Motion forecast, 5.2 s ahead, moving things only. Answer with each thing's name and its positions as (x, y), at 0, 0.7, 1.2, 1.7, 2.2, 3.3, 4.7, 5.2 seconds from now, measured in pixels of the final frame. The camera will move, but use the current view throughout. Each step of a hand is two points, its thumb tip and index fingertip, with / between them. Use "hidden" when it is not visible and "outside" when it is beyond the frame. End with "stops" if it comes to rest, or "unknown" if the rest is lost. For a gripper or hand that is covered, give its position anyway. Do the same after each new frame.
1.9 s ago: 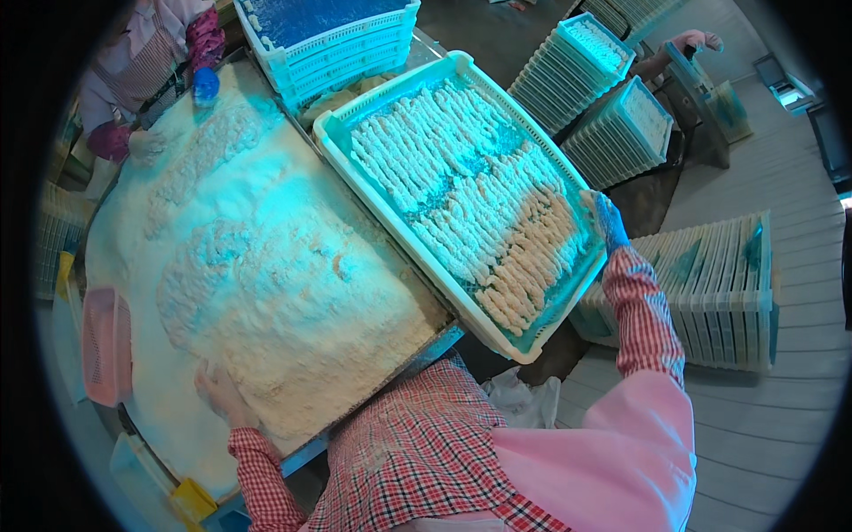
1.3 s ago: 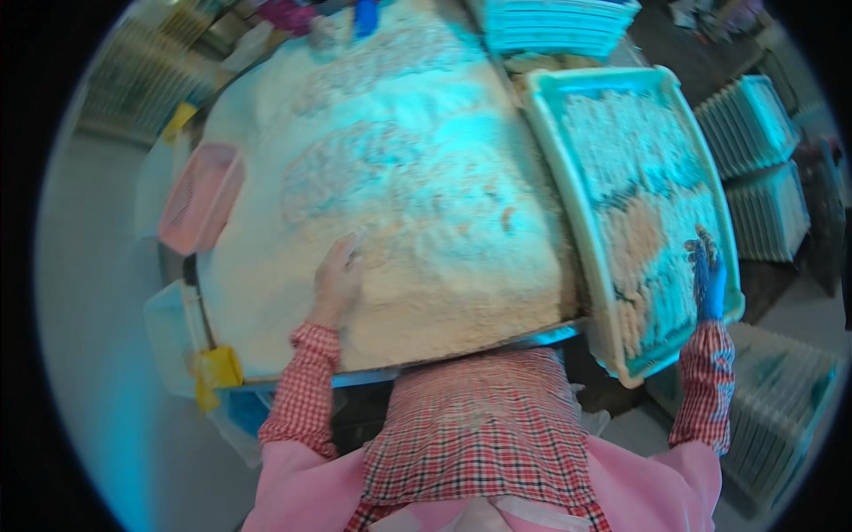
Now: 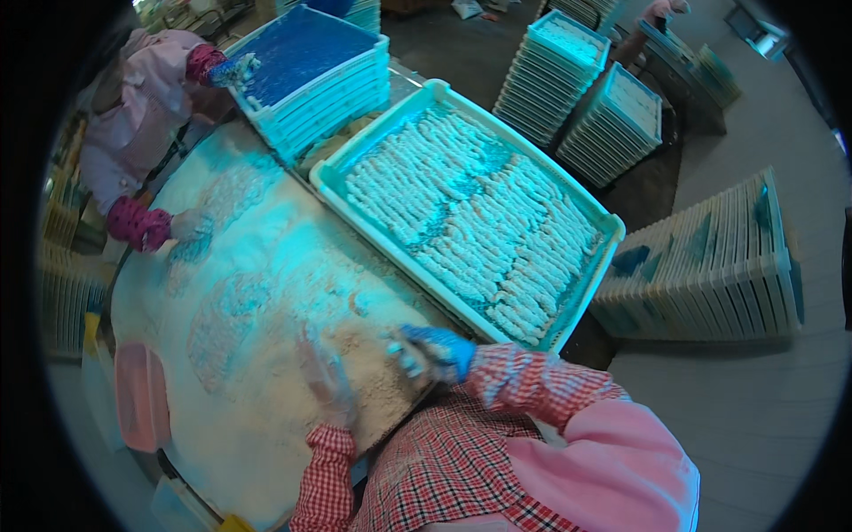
white perforated plastic tray: (780, 250) (780, 250) (791, 248) (787, 238) (784, 203) (673, 168) (498, 201) (478, 211)
blue plastic liner sheet: hidden hidden hidden hidden hidden (654, 170) (531, 209) (521, 221)
left hand: (331, 352)/(313, 326) (280, 389)/(251, 375) (312, 409)/(282, 407) (400, 390)/(369, 392) (527, 267)/(505, 238) (513, 181)/(492, 160) (412, 224)/(358, 198) (398, 225)/(351, 198)
right hand: (404, 322)/(383, 333) (592, 197)/(589, 193) (754, 254)/(762, 247) (776, 246)/(784, 245) (798, 291)/(803, 283) (693, 288)/(712, 283) (564, 348)/(581, 328) (532, 362)/(546, 348)

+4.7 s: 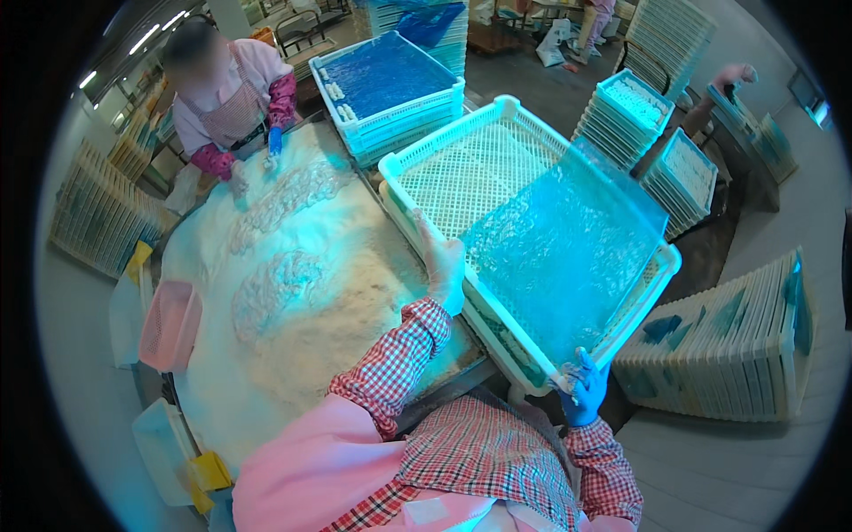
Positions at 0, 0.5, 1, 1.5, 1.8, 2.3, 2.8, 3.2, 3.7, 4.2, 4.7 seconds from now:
white perforated plastic tray: (530, 239) (514, 246) stops
blue plastic liner sheet: (559, 253) (548, 262) (557, 258) (599, 187) (681, 158) (545, 229) (515, 234) stops
left hand: (456, 243)/(418, 212) (445, 242)/(412, 211) (473, 263)/(463, 254) (599, 296)/(594, 229) (542, 167)/(550, 163) (429, 176)/(433, 174) (384, 246)/(386, 234) (361, 367)/(340, 346) (321, 350)/(301, 341) (378, 289)/(374, 270) (309, 266)/(307, 265)
right hand: (562, 383)/(581, 367) (530, 388)/(545, 378) (516, 307)/(534, 275) (691, 171)/(677, 157) (745, 265)/(737, 245) (593, 343)/(585, 345) (606, 355)/(606, 345) (561, 323)/(553, 300) (401, 298)/(415, 274) (402, 304)/(404, 284) (334, 341)/(326, 327)

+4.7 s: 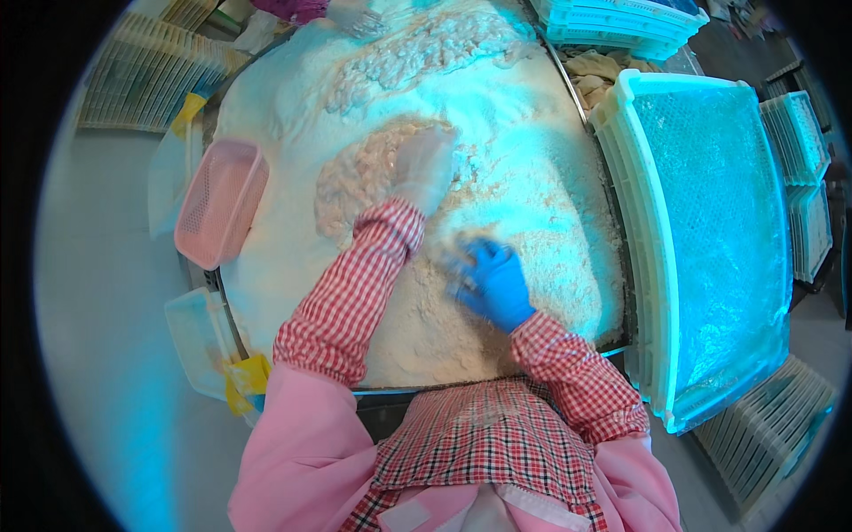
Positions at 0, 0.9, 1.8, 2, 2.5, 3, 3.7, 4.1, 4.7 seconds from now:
flour-coated meat strip: hidden hidden hidden hidden hidden hidden (477, 289) (480, 304) (482, 320)
left hand: (456, 155)/(450, 150) (419, 297)/(417, 272) (423, 308)/(408, 283) (445, 308)/(435, 287) (429, 313)/(426, 291) (430, 307)/(432, 290) (452, 324)/(449, 311) (468, 320)/(463, 307) (437, 327)/(428, 315)
right hand: (470, 270)/(464, 249) (492, 312)/(478, 290) (491, 291)/(486, 262) (471, 303)/(469, 279) (486, 315)/(481, 293) (492, 298)/(489, 284) (497, 288)/(479, 271) (487, 304)/(474, 294) (531, 299)/(532, 266)

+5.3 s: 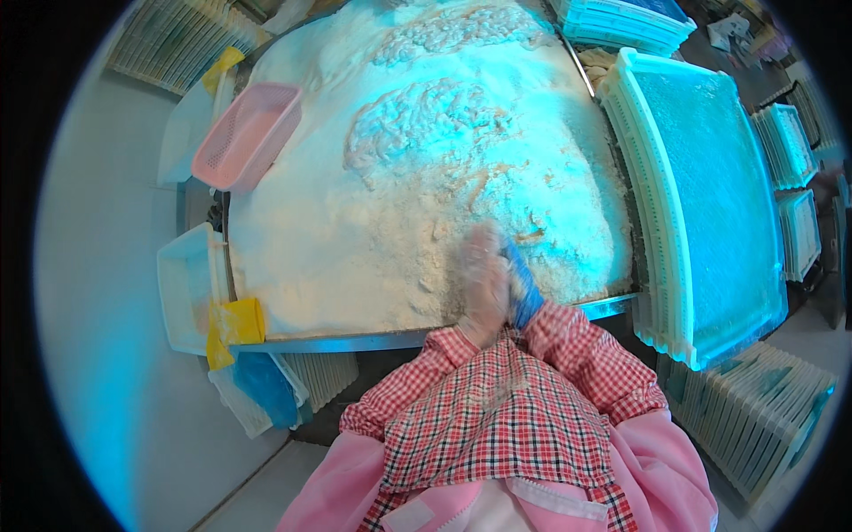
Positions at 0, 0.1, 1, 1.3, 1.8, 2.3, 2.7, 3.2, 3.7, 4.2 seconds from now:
flour-coated meat strip: (501, 273) (510, 269) (695, 295) stops
flour-coated meat strip: hidden hidden hidden hidden (476, 242) (455, 255) (484, 269) (495, 262) (698, 304) hidden
left hand: (503, 261)/(492, 227) (517, 258)/(507, 224) (493, 215)/(487, 189) (512, 249)/(519, 220) (481, 260)/(478, 239) (459, 266)/(452, 244) (486, 250)/(473, 219) (490, 256)/(487, 220) (350, 161)/(344, 145) (395, 213)/(398, 198)
right hand: (491, 249)/(473, 245) (500, 247)/(485, 239) (734, 295)/(709, 278) (720, 306)/(696, 302) (568, 252)/(573, 229) (496, 253)/(496, 245) (492, 244)/(476, 234) (518, 241)/(498, 239) (729, 291)/(712, 277) (695, 293)/(697, 272)

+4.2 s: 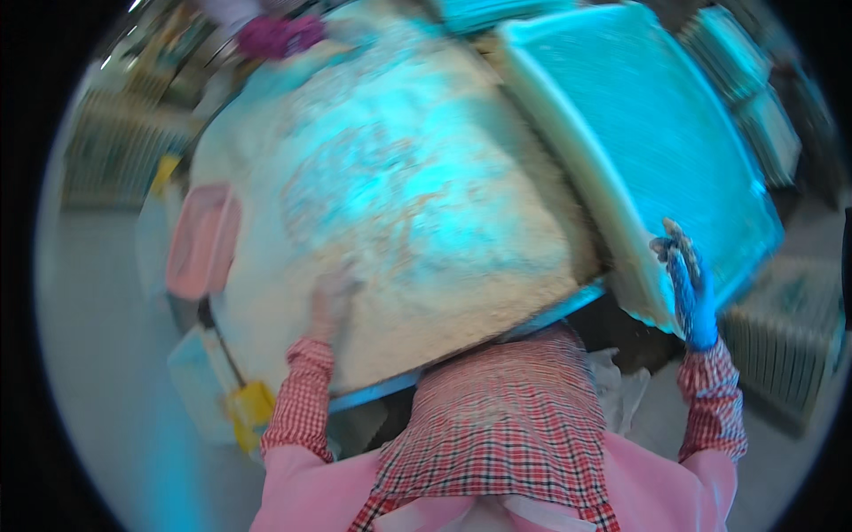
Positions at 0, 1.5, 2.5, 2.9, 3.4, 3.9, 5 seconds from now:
flour-coated meat strip: hidden (412, 285) (570, 270) (675, 259) hidden hidden hidden
flour-coated meat strip: hidden hidden hidden hidden hidden (408, 223) (357, 285)
left hand: (344, 272)/(343, 257) (412, 281)/(393, 252) (318, 205)/(315, 190) (303, 201)/(303, 190) (350, 276)/(338, 259) (411, 231)/(404, 212) (357, 288)/(359, 279)
right hand: (663, 257)/(660, 231) (409, 274)/(397, 251) (565, 235)/(545, 236) (706, 243)/(684, 232) (600, 226)/(598, 194) (468, 222)/(464, 194) (400, 247)/(392, 247)

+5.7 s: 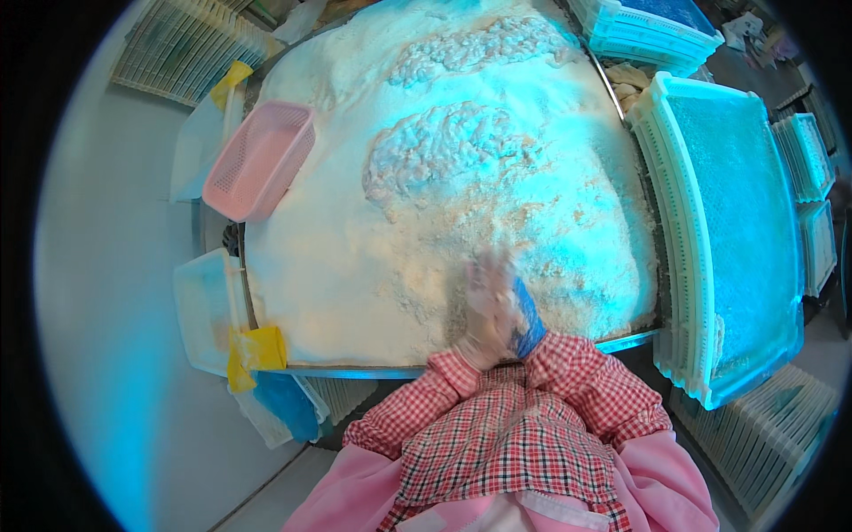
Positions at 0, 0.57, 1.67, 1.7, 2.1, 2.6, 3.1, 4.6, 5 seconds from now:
flour-coated meat strip: hidden hidden hidden hidden (430, 288) (432, 259) (475, 264) (530, 290) (745, 215)
left hand: (508, 293)/(502, 252) (463, 277)/(447, 256) (435, 151)/(434, 140) (438, 166)/(437, 156) (417, 286)/(404, 277) (437, 271)/(434, 252) (477, 265)/(470, 250) (524, 242)/(504, 203) (482, 152)/(462, 124)
right hand: (517, 299)/(512, 256) (513, 254)/(499, 269) (724, 266)/(717, 247) (709, 266)/(704, 242) (509, 252)/(496, 229) (551, 269)/(530, 239) (497, 265)/(499, 250) (534, 243)/(507, 231) (743, 164)/(713, 170)

